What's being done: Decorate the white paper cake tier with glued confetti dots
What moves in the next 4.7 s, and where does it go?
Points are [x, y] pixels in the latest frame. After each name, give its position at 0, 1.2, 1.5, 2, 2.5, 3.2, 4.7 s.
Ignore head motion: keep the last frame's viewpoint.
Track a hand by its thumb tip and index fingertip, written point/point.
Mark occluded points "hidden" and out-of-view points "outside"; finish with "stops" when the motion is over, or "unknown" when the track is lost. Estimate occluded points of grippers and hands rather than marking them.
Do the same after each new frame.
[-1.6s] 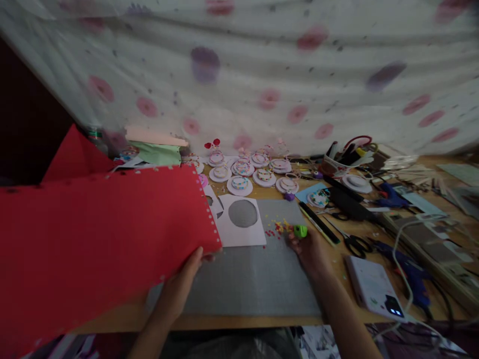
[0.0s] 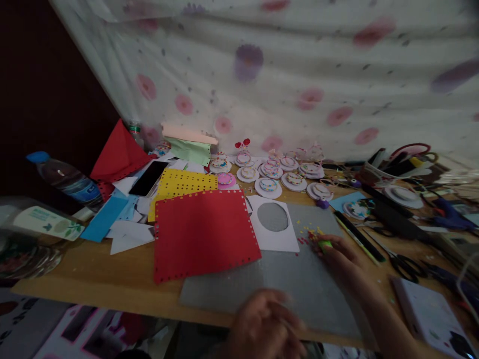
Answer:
red paper sheet with punched edges: [205, 233] [210, 243] [210, 243] [209, 245] stops
small green craft punch: [325, 244] [274, 277] [275, 276] [275, 275] [276, 274] [275, 272] [272, 268]
right hand: [322, 244]/[320, 237] [277, 281]/[270, 270] [280, 277]/[274, 270] [279, 269]/[275, 273] [278, 261]/[273, 292] [279, 270]/[271, 272] [274, 266]/[266, 266]

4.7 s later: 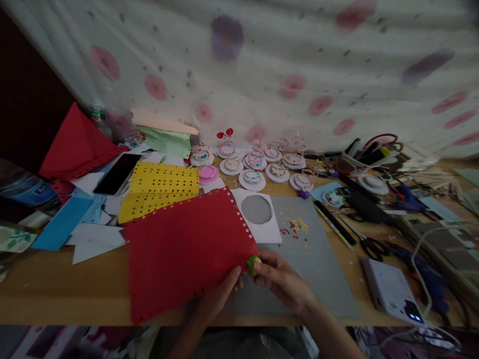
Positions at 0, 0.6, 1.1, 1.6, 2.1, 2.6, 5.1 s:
small green craft punch: [253, 265] [251, 263] [293, 234] [307, 230] [274, 263] [285, 256] [372, 288]
right hand: [254, 264]/[247, 263] [250, 260]/[246, 265] [294, 225]/[282, 232] [304, 218]/[297, 227] [278, 263]/[266, 251] [282, 252]/[272, 252] [341, 266]/[342, 250]

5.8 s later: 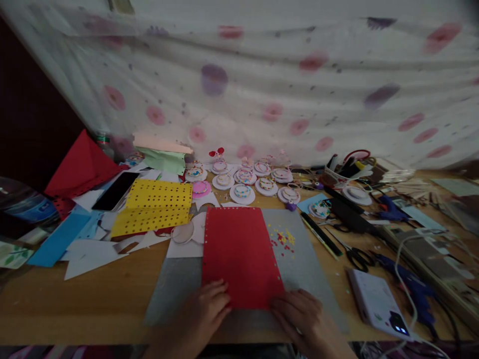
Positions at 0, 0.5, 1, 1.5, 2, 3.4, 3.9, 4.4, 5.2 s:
red paper sheet with punched edges: [239, 255] [236, 249] [237, 249] [236, 251] [237, 251] [238, 251] [234, 240] [148, 265] [194, 292]
small green craft punch: [305, 304] [286, 286] [282, 281] [280, 281] [279, 281] hidden hidden [369, 281] [261, 249]
left hand: [224, 308]/[234, 300] [208, 276]/[211, 277] [239, 319]/[248, 295] [238, 322]/[240, 288] [240, 329]/[239, 289] [205, 305]/[215, 288] [209, 270]/[212, 265] [125, 201]/[134, 204] [236, 241]/[236, 248]
right hand: [279, 308]/[270, 307] [271, 278]/[271, 281] [268, 275]/[269, 277] [265, 273]/[269, 276] [264, 271]/[269, 276] [274, 308]/[259, 291] [259, 276]/[250, 268] [359, 254]/[336, 250] [266, 243]/[257, 240]

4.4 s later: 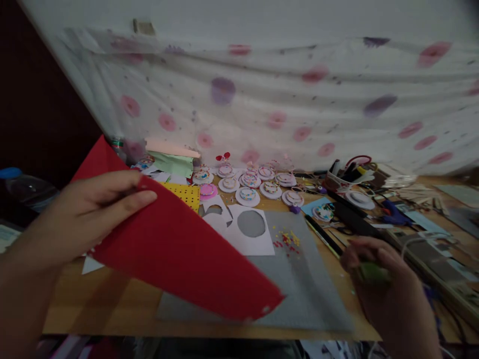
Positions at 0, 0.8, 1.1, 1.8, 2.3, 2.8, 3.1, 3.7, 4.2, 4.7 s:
red paper sheet with punched edges: [176, 249] [206, 285] [219, 264] [221, 259] [221, 265] [221, 266] [220, 269] [217, 278] [218, 282] [217, 273]
small green craft punch: [372, 273] [269, 246] [257, 226] [252, 230] [252, 231] [251, 234] [249, 236] [252, 241] [254, 239] [255, 236]
left hand: [160, 193]/[163, 197] [245, 239]/[244, 246] [243, 231]/[243, 235] [239, 229]/[244, 230] [241, 230]/[244, 231] [242, 230]/[245, 231] [243, 231]/[246, 232] [249, 237]/[250, 233] [261, 256]/[247, 246] [251, 247]/[242, 240]
right hand: [362, 248]/[340, 246] [273, 240]/[265, 238] [259, 223]/[255, 221] [251, 230]/[250, 229] [249, 232]/[250, 229] [247, 236]/[248, 231] [245, 240]/[248, 233] [249, 243]/[246, 240] [248, 240]/[246, 237] [251, 237]/[246, 235]

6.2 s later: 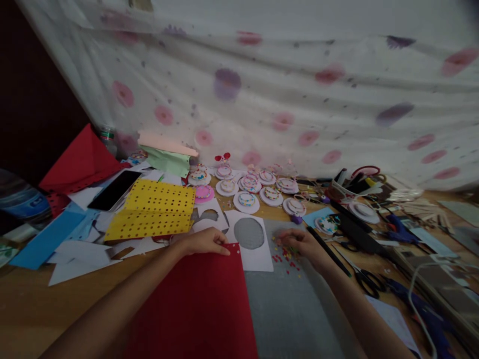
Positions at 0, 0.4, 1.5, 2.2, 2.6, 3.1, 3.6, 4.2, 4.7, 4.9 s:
small green craft punch: [288, 240] [279, 245] [249, 263] [243, 267] [245, 266] [244, 264] [241, 263] [240, 261] [283, 247] [294, 248]
left hand: [233, 255]/[226, 256] [237, 259]/[232, 258] [237, 261]/[229, 263] [239, 261]/[230, 264] [239, 262]/[232, 265] [242, 265]/[237, 260] [246, 280]/[243, 267] [237, 276]/[242, 259] [233, 266]/[231, 263] [234, 266]/[230, 261]
right hand: [281, 240]/[280, 238] [287, 238]/[285, 239] [249, 263]/[245, 257] [242, 270]/[239, 266] [241, 270]/[239, 266] [239, 270]/[238, 266] [239, 270]/[236, 265] [238, 266]/[233, 262] [280, 242]/[275, 246] [283, 239]/[283, 246]

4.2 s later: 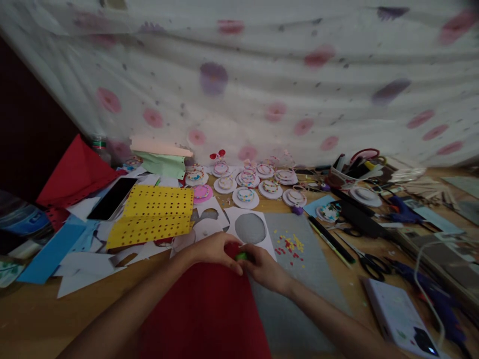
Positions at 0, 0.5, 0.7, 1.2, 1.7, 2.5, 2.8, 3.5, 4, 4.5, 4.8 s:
small green craft punch: [242, 257] [284, 240] [295, 240] [293, 238] [290, 235] [242, 260] [241, 259] [243, 259] stops
left hand: [240, 273]/[244, 256] [236, 264]/[233, 260] [236, 263]/[233, 259] [239, 261]/[235, 258] [235, 255]/[227, 256] [234, 256]/[229, 257] [236, 253]/[230, 255] [239, 253]/[235, 254] [239, 255]/[236, 255] [239, 256]/[235, 256] [238, 262]/[235, 255]
right hand: [240, 263]/[235, 259] [281, 235]/[276, 239] [284, 231]/[284, 238] [283, 236]/[282, 237] [284, 237]/[279, 234] [241, 271]/[236, 255] [238, 267]/[237, 256] [239, 271]/[238, 264] [238, 273]/[240, 268] [236, 270]/[240, 268] [237, 268]/[240, 266]

